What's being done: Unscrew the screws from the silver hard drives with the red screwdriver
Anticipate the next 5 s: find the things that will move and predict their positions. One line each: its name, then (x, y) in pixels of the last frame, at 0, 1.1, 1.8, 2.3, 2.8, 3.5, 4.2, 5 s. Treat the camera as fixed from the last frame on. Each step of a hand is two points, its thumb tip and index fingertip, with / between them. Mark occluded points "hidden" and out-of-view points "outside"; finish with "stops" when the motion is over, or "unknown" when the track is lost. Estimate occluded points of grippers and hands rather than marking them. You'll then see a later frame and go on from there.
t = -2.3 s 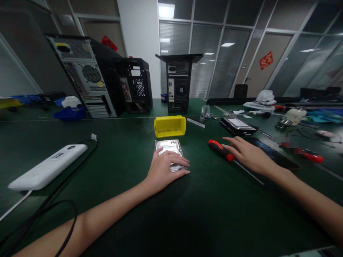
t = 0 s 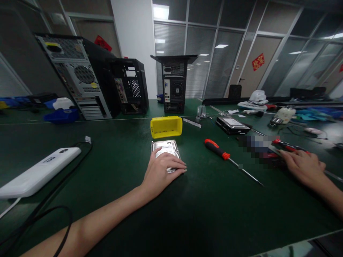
red and black screwdriver: (225, 155) (214, 152) (204, 129) (201, 130) (192, 130) (187, 133) stops
right hand: (281, 152)/(280, 153) (208, 154)/(214, 154) (195, 136)/(192, 129) (191, 137)/(188, 131) (185, 141)/(182, 131) (180, 144)/(176, 134) (181, 142)/(177, 129) (181, 142)/(177, 131)

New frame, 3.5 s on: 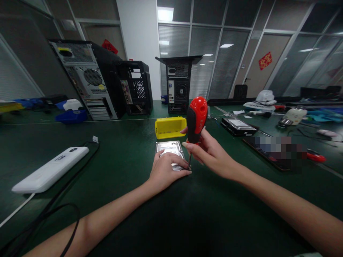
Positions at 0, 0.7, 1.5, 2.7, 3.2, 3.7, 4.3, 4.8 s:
red and black screwdriver: (195, 134) (195, 134) (195, 135) (200, 134) (202, 135) (202, 131) (198, 134) (194, 134)
right hand: (186, 145)/(182, 135) (187, 143)/(183, 130) (187, 144)/(183, 132) (190, 142)/(186, 127) (190, 144)/(188, 131) (195, 134)/(192, 135) (186, 144)/(188, 136) (186, 143)/(186, 134)

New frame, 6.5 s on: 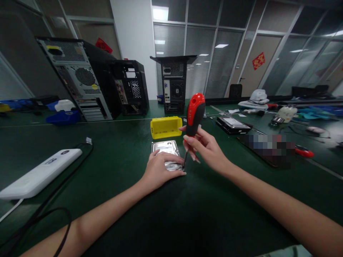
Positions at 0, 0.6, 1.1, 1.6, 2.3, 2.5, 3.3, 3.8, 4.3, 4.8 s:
red and black screwdriver: (191, 131) (195, 130) (197, 130) (198, 130) (192, 133) stops
left hand: (186, 173)/(184, 165) (164, 141)/(177, 154) (156, 136)/(166, 156) (183, 174)/(182, 158) (187, 170)/(184, 152) (189, 170)/(186, 155) (188, 172)/(186, 154) (189, 170)/(186, 154) (188, 168)/(188, 159) (188, 169)/(189, 162)
right hand: (185, 138)/(181, 132) (187, 137)/(189, 130) (191, 135)/(188, 129) (193, 134)/(189, 128) (189, 139)/(189, 131) (187, 141)/(186, 131) (182, 144)/(182, 136) (184, 141)/(180, 137) (184, 141)/(179, 136) (183, 143)/(177, 137)

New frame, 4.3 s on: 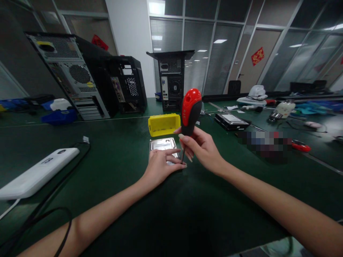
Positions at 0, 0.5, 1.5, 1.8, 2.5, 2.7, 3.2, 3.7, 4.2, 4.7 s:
left hand: (186, 164)/(186, 155) (186, 165)/(187, 158) (187, 169)/(186, 158) (187, 166)/(185, 155) (187, 162)/(182, 161) (186, 162)/(183, 162) (185, 162)/(185, 161) (186, 161)/(184, 152) (185, 160)/(184, 154) (186, 162)/(181, 146)
right hand: (180, 138)/(176, 133) (179, 140)/(174, 133) (177, 142)/(176, 139) (177, 142)/(175, 139) (176, 138)/(175, 136) (181, 131)/(178, 136) (180, 135)/(180, 128) (178, 137)/(178, 128) (180, 133)/(179, 129) (178, 133)/(183, 126)

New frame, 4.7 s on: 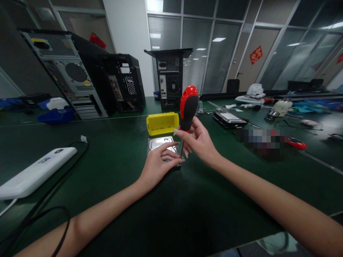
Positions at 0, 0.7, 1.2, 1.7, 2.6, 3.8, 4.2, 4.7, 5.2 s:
red and black screwdriver: (185, 125) (186, 124) (178, 124) (179, 124) (178, 124) (184, 125) (183, 124) (186, 125) (188, 124)
left hand: (184, 160)/(180, 144) (183, 159)/(180, 145) (183, 160)/(182, 149) (182, 159)/(183, 155) (181, 159)/(183, 156) (183, 159)/(184, 156) (182, 159)/(184, 156) stops
right hand: (176, 132)/(181, 124) (177, 131)/(179, 127) (178, 129)/(175, 129) (178, 130)/(175, 128) (177, 131)/(175, 128) (176, 136)/(177, 128) (181, 128)/(176, 129) (177, 131)/(178, 126) (178, 130)/(180, 127)

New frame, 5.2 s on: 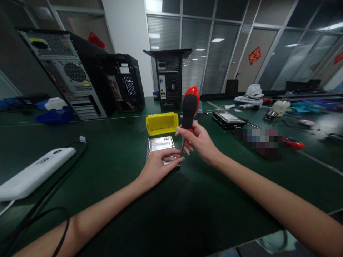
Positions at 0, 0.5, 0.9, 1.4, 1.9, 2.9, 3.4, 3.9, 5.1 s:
red and black screwdriver: (187, 124) (178, 125) (181, 124) stops

